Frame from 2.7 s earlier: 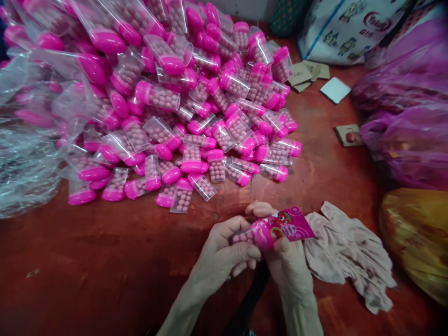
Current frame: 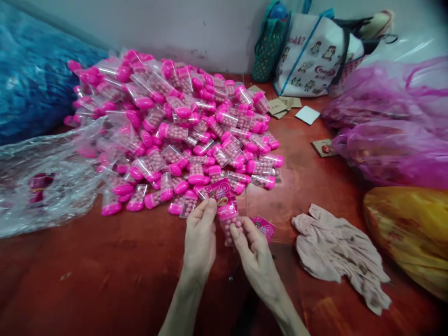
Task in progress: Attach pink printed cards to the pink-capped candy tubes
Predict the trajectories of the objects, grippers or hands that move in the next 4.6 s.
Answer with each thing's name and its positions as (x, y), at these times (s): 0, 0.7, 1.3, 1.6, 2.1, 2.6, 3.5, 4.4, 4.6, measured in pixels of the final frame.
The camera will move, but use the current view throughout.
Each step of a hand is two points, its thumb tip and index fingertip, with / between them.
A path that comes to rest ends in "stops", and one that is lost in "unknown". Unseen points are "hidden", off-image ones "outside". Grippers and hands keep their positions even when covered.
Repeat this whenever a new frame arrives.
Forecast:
pink-capped candy tube: (230, 222) (225, 237) (233, 226) (238, 229) (231, 225) (241, 248) (231, 228) (230, 222) (233, 232)
pink printed card sleeve: (220, 194) (212, 210) (221, 204) (230, 209) (225, 202) (246, 209) (255, 198) stops
left hand: (217, 201)/(221, 204) (214, 212)/(221, 216) (226, 206)/(226, 205) (232, 211)/(234, 205) (230, 208)/(237, 210) (248, 224)/(255, 237) (236, 216)/(238, 211) (240, 220)/(233, 212) (241, 225)/(235, 220)
right hand: (233, 229)/(226, 231) (223, 244)/(217, 237) (228, 232)/(225, 229) (233, 232)/(229, 222) (243, 220)/(239, 224) (252, 212)/(251, 224) (220, 258)/(232, 206) (233, 241)/(236, 206) (233, 245)/(234, 215)

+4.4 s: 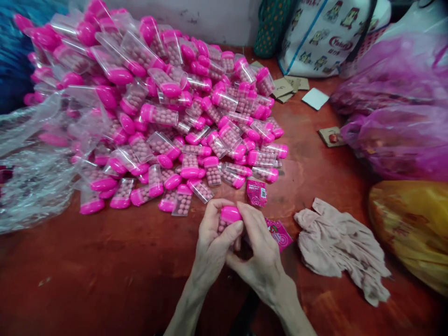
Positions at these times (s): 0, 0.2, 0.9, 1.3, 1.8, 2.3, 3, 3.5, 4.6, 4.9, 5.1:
pink-capped candy tube: (230, 224) (233, 235) (239, 225) (244, 236) (237, 239) stops
pink printed card sleeve: (256, 193) (256, 193) (256, 193) (254, 193) (233, 214) (233, 220) (227, 215) (226, 220) (231, 222) (215, 213) (219, 218)
left hand: (241, 221)/(233, 211) (243, 226)/(235, 220) (246, 220)/(243, 213) (239, 214)/(237, 206) (220, 205)/(217, 209) (219, 209)/(219, 216) (211, 208)/(211, 216) (211, 209)/(212, 218) (215, 210)/(217, 221) (201, 205)/(203, 214) (206, 205)/(206, 213)
right hand: (233, 242)/(237, 206) (232, 247)/(235, 216) (266, 216)/(271, 197) (269, 206)/(262, 205) (255, 221)/(258, 226) (256, 225)/(245, 217) (234, 225)/(235, 226) (240, 223)/(238, 227) (245, 223)/(242, 216) (237, 228)/(237, 220) (220, 237)/(222, 225)

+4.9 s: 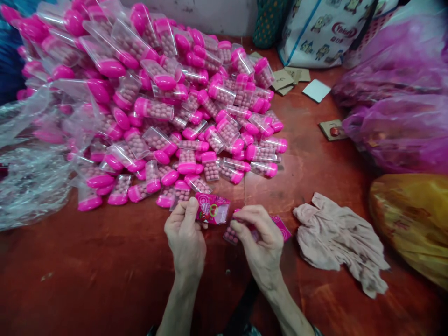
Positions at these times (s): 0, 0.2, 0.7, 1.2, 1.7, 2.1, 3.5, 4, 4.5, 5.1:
pink-capped candy tube: (234, 231) (234, 231) (234, 231) (234, 231) (230, 233) (215, 237) (207, 238) (224, 229) stops
pink printed card sleeve: (212, 209) (217, 214) (217, 215) (211, 217) (189, 227) (185, 228) (190, 215) (207, 204) (218, 202) (225, 199)
left hand: (198, 201)/(200, 209) (203, 200)/(203, 209) (201, 200)/(204, 209) (200, 198)/(213, 195) (173, 207)/(184, 209) (169, 206)/(177, 212) (181, 205)/(202, 206) (218, 213)/(233, 211) (227, 224)/(236, 210) (222, 223)/(228, 212)
right hand: (235, 223)/(234, 215) (217, 232)/(219, 220) (227, 229)/(223, 233) (227, 234)/(227, 243) (222, 236)/(221, 222) (220, 239)/(219, 218) (212, 243)/(210, 243) (225, 234)/(223, 234) (230, 234)/(230, 236) (232, 230)/(228, 230)

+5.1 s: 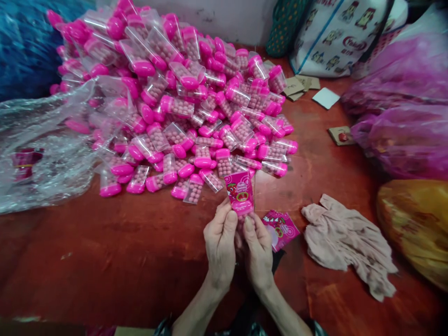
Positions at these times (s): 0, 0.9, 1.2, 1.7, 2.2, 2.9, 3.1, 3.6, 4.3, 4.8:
pink printed card sleeve: (239, 191) (238, 192) (241, 194) (243, 192) (256, 198) (268, 200) (267, 199) (272, 203) (257, 191) (274, 207)
left hand: (237, 213)/(242, 203) (230, 213)/(236, 215) (233, 214)/(238, 219) (248, 216)/(254, 212) (253, 226)/(255, 227) (250, 221)/(249, 228) (252, 223)/(251, 229) (258, 224)/(257, 226) (251, 217)/(250, 223) (261, 223)/(260, 223)
right hand: (245, 220)/(241, 222) (241, 221)/(238, 226) (245, 222)/(241, 228) (258, 220)/(248, 217) (256, 217)/(248, 217) (252, 218)/(242, 218) (254, 214)/(246, 208) (249, 211)/(244, 206) (252, 212)/(245, 207) (249, 209)/(244, 203)

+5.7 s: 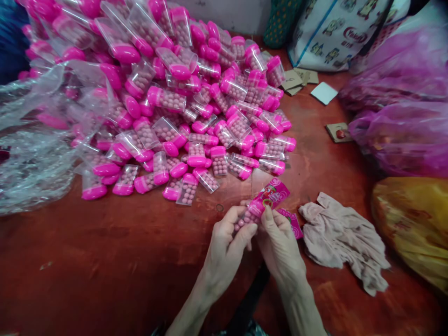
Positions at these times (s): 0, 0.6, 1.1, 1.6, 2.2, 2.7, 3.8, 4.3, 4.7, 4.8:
pink-capped candy tube: (248, 217) (250, 231) (249, 230) (247, 231) (252, 232) (251, 230) (237, 223) (238, 221) (240, 220) (242, 221)
pink printed card sleeve: (270, 197) (255, 197) (251, 198) (246, 199) (244, 201) (246, 199) (236, 196) stops
left hand: (254, 224)/(258, 218) (239, 220)/(245, 210) (236, 222)/(246, 212) (233, 221)/(242, 219) (235, 223)/(244, 215) (234, 222)/(244, 215) (227, 217)/(233, 222) (227, 218)/(234, 221) (228, 219)/(236, 219) (230, 219)/(238, 219)
right hand: (261, 208)/(250, 204) (262, 206)/(249, 223) (255, 207)/(247, 224) (251, 206)/(244, 225) (252, 206)/(251, 223) (251, 204)/(247, 223) (239, 221)/(231, 229) (241, 219)/(235, 229) (245, 217)/(239, 219) (247, 216)/(241, 219)

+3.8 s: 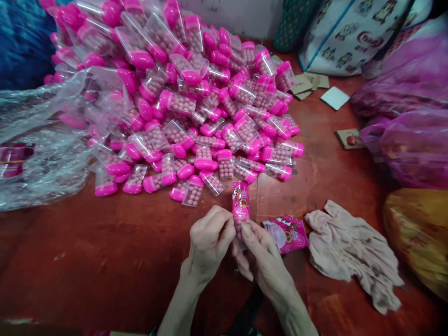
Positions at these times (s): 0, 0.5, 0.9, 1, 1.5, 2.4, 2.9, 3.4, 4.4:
pink printed card sleeve: (241, 201) (240, 199) (241, 199) (242, 198) (242, 199) (249, 196) (257, 200) (275, 213) (259, 208)
left hand: (231, 221)/(238, 226) (232, 222)/(239, 225) (233, 223)/(241, 224) (234, 223)/(242, 224) (236, 225)/(244, 226) (245, 222)/(252, 215) (242, 222)/(247, 224) (262, 240)/(263, 225) (255, 229)/(251, 203)
right hand: (244, 226)/(235, 234) (246, 223)/(239, 233) (249, 222)/(244, 224) (252, 221)/(245, 223) (255, 221)/(250, 208) (262, 222)/(258, 207) (246, 223)/(244, 222) (249, 220)/(248, 226) (248, 219)/(244, 224)

